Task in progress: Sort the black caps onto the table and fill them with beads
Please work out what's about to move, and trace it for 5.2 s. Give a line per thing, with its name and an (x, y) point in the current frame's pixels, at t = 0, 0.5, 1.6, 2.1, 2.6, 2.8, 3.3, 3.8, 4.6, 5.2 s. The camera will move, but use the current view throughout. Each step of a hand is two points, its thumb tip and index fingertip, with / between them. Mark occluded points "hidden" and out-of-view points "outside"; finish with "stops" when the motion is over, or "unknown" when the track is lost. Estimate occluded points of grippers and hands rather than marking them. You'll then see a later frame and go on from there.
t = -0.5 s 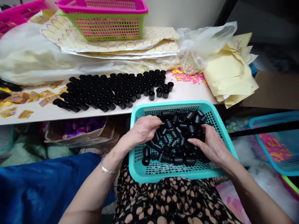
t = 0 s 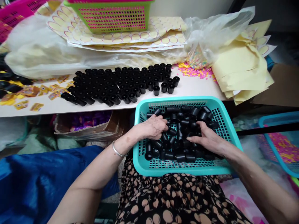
left hand: (159, 133)/(163, 134) (158, 127)/(160, 128) (162, 134)/(168, 131) (162, 147)/(170, 145) (186, 148)/(184, 152) (186, 151)/(189, 151) (187, 153)/(197, 146) (196, 155)/(203, 147) (193, 150)/(203, 144) (189, 149)/(199, 143)
right hand: (190, 137)/(193, 125) (188, 125)/(188, 118) (206, 133)/(204, 131) (210, 150)/(203, 138) (221, 147)/(216, 147) (218, 149)/(210, 146) (216, 147)/(208, 140) (213, 142)/(211, 134) (208, 144)/(207, 135) (198, 147)/(192, 135)

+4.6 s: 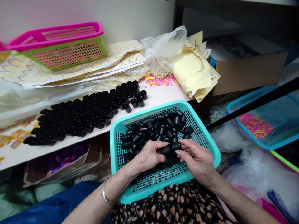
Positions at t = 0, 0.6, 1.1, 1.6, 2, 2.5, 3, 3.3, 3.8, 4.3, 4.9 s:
black plastic cap: (165, 150) (163, 150) (168, 158) (102, 124) (117, 112) hidden hidden hidden hidden hidden hidden
handful of black caps: hidden hidden hidden hidden hidden hidden hidden (181, 141) (191, 136) (184, 145) (189, 135)
left hand: (167, 161)/(176, 151) (165, 160)/(173, 150) (172, 166)/(177, 157) (112, 128)/(105, 121) (120, 114)/(118, 116) (137, 119)/(135, 120) (164, 150)/(169, 149) (174, 157)/(181, 139) (185, 151)/(182, 134) (182, 153)/(181, 135) (171, 149)/(178, 141)
right hand: (178, 151)/(176, 142) (169, 157)/(162, 147) (170, 161)/(168, 152) (174, 135)/(171, 122) (183, 149)/(173, 134) (182, 149)/(175, 148) (182, 147)/(179, 142) (183, 147)/(179, 141) (190, 135)/(184, 130) (187, 146)/(182, 136) (188, 135)/(186, 125)

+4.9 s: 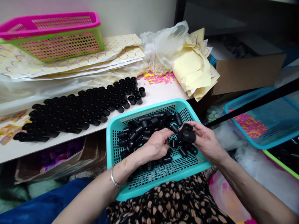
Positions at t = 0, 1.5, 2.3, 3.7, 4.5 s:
left hand: (168, 147)/(176, 140) (149, 154)/(148, 152) (173, 150)/(172, 153) unknown
right hand: (186, 134)/(184, 124) (180, 147)/(181, 151) (226, 150)/(224, 151) (159, 153)/(157, 140) (213, 144)/(212, 141)

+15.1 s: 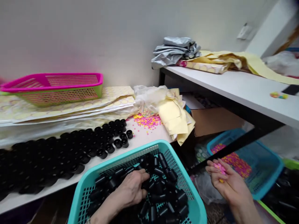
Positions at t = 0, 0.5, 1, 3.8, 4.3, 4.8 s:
handful of pink and yellow beads: (220, 169) (151, 122) (147, 120) stops
left hand: (141, 193)/(147, 188) (137, 201)/(144, 196) (137, 202)/(143, 195) unknown
right hand: (217, 163)/(223, 163) (149, 110)/(147, 111) (147, 112)/(147, 113) unknown

